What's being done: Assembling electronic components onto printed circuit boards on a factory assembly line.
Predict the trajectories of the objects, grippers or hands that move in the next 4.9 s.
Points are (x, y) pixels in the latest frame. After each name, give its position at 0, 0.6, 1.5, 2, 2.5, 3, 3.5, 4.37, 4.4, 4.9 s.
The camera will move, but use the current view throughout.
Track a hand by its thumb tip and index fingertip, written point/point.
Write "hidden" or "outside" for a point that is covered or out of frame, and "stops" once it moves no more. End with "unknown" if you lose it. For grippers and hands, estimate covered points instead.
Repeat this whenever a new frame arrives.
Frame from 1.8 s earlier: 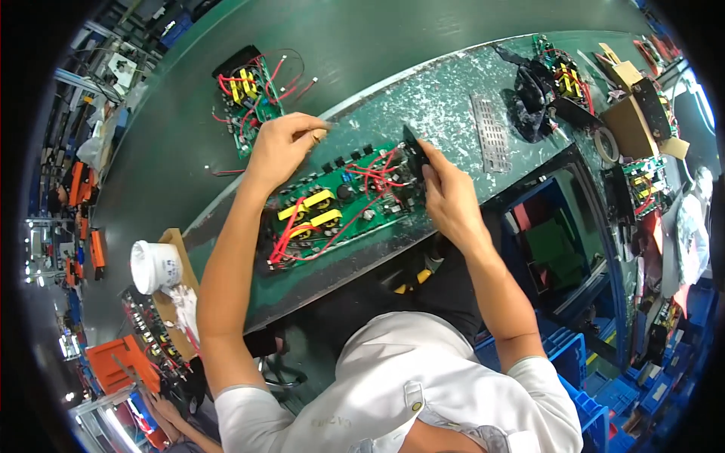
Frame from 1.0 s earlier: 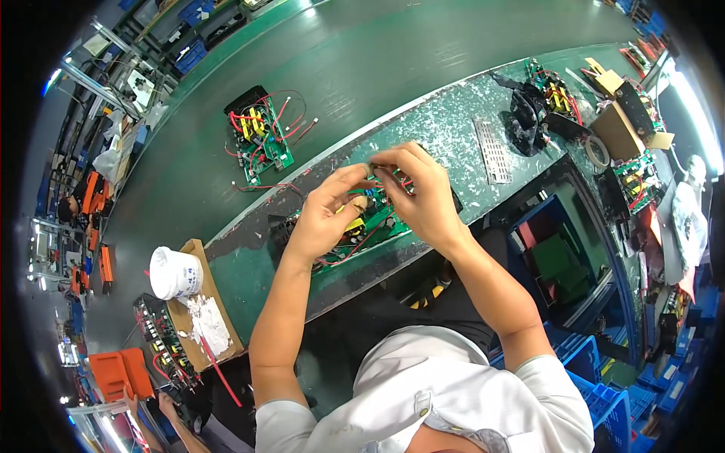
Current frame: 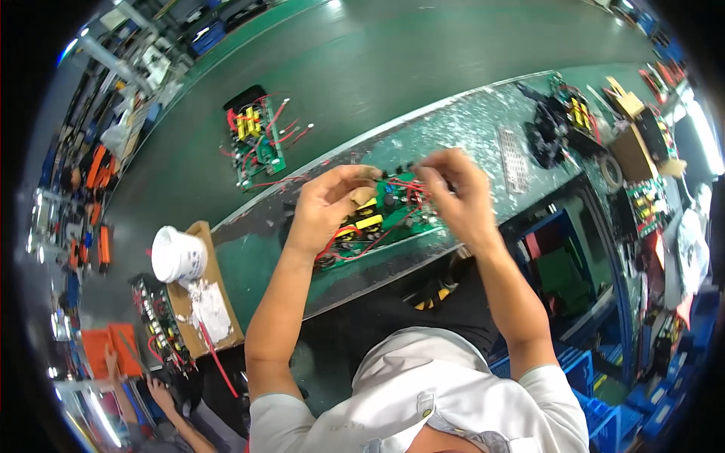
green circuit board with yellow transformers and red wires: (254, 136) (254, 136) (205, 142) (197, 253) (252, 267) stops
left hand: (369, 194)/(372, 174) (221, 110)/(216, 108) (183, 111)/(187, 95) (168, 203)/(169, 184) (228, 217)/(232, 189) (220, 73)/(236, 59) (178, 54)/(187, 45) (318, 196)/(321, 176) (318, 195)/(321, 175) (333, 205)/(335, 184)
right hand: (423, 177)/(424, 171) (497, 187)/(497, 184) (501, 186)/(500, 183) (494, 182)/(493, 179) (486, 181)/(485, 178) (316, 265)/(307, 211) (308, 349)/(290, 370) (372, 272)/(367, 258) (372, 271)/(367, 259) (368, 261)/(363, 251)

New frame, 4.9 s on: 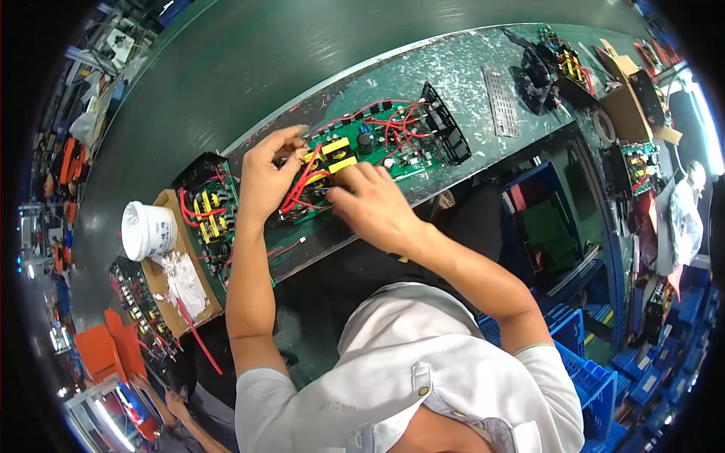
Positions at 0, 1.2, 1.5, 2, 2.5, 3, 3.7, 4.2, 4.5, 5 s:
left hand: (301, 153)/(303, 130) (342, 163)/(338, 140) (387, 201)/(381, 176) (418, 205)/(413, 181) (409, 196)/(409, 168) (391, 222)/(420, 188) (418, 321)/(426, 304) (357, 258)/(426, 249) (368, 251)/(440, 245) (395, 272)/(471, 277)
right hand: (343, 210)/(337, 199) (417, 176)/(408, 164) (413, 171)/(404, 159) (419, 185)/(405, 166) (420, 170)/(413, 155) (405, 179)/(386, 182) (412, 193)/(404, 184) (421, 240)/(400, 255) (360, 261)/(337, 278) (384, 259)/(369, 281)

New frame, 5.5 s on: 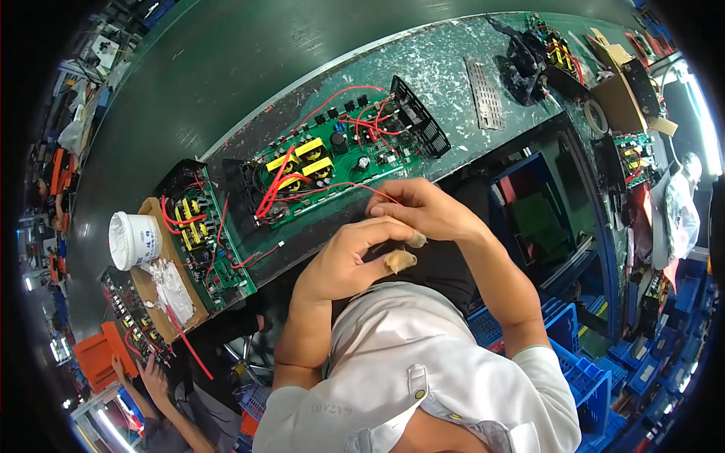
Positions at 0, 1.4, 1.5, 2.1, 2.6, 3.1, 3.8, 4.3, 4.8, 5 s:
left hand: (404, 261)/(414, 243) (291, 147)/(286, 117) (316, 130)/(312, 109) (357, 190)/(362, 181) (357, 184)/(353, 173) (364, 201)/(356, 186) (360, 187)/(364, 177) (358, 195)/(354, 179) (334, 197)/(350, 199) (338, 210)/(345, 207)
right hand: (374, 212)/(371, 218) (382, 201)/(374, 196) (387, 202)/(382, 195) (394, 163)/(394, 165) (372, 169)/(371, 164) (378, 193)/(374, 193) (396, 179)/(394, 168) (375, 192)/(372, 186) (406, 158)/(411, 153) (401, 160)/(409, 155)

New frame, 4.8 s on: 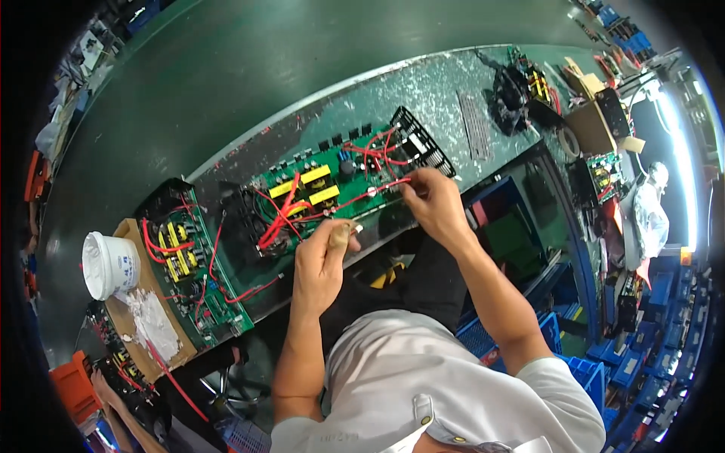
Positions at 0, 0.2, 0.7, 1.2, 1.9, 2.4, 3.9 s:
left hand: (342, 226)/(354, 228) (345, 239)/(347, 236) (353, 243)/(350, 236) (360, 247)/(359, 236) (366, 235)/(353, 210) (369, 243)/(363, 229) (412, 332)/(416, 316)
right hand: (403, 186)/(407, 182) (398, 189)/(405, 184) (398, 187)/(406, 185) (395, 238)/(381, 217) (381, 218)/(377, 209) (381, 236)/(376, 234) (413, 186)/(411, 171)

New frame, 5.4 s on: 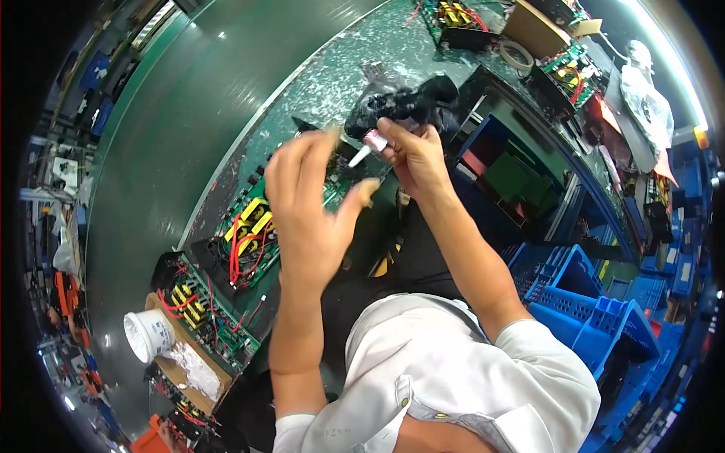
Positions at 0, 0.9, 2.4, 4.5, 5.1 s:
glue tube wrapped in black cloth: (401, 116) (407, 148) (391, 181) (390, 48) (390, 48)
left hand: (364, 190)/(345, 147) (308, 193)/(298, 166) (310, 190)/(301, 183) (334, 276)/(330, 258) (244, 197)/(243, 188)
right hand: (384, 122)/(389, 124) (385, 158)/(386, 153) (378, 192)/(370, 185) (391, 109)/(414, 83) (397, 83)/(402, 84)

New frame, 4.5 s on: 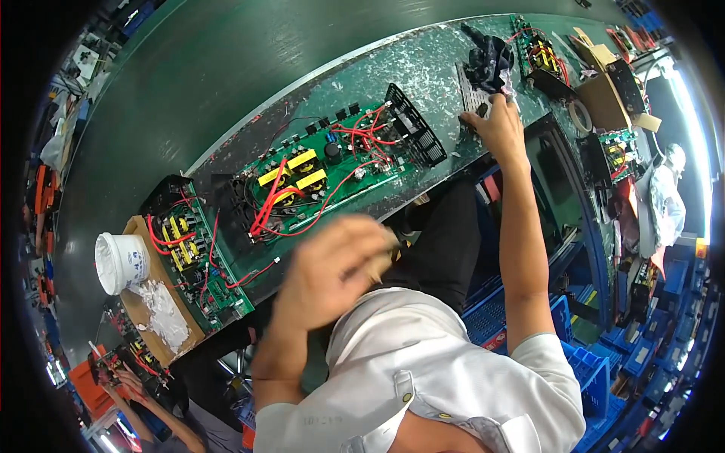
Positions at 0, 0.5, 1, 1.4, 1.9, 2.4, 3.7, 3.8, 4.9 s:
perforated metal plate: (471, 93) (478, 91) (396, 40) (318, 86) (312, 118) (308, 128) (300, 148) (300, 148) (330, 190)
left hand: (377, 259)/(382, 239) (300, 140)/(301, 129) (319, 190)/(320, 163) (322, 186)/(316, 160) (318, 193)/(301, 151) (326, 189)/(312, 155) (330, 187)/(314, 153) (330, 187)/(314, 153) (291, 192)/(298, 176)
right hand: (466, 114)/(493, 101) (487, 96)/(486, 97) (403, 52)/(391, 32) (331, 86)/(321, 79) (328, 114)/(316, 110) (329, 118)/(314, 118) (315, 139)/(293, 136) (316, 139)/(293, 136) (359, 181)/(347, 163)

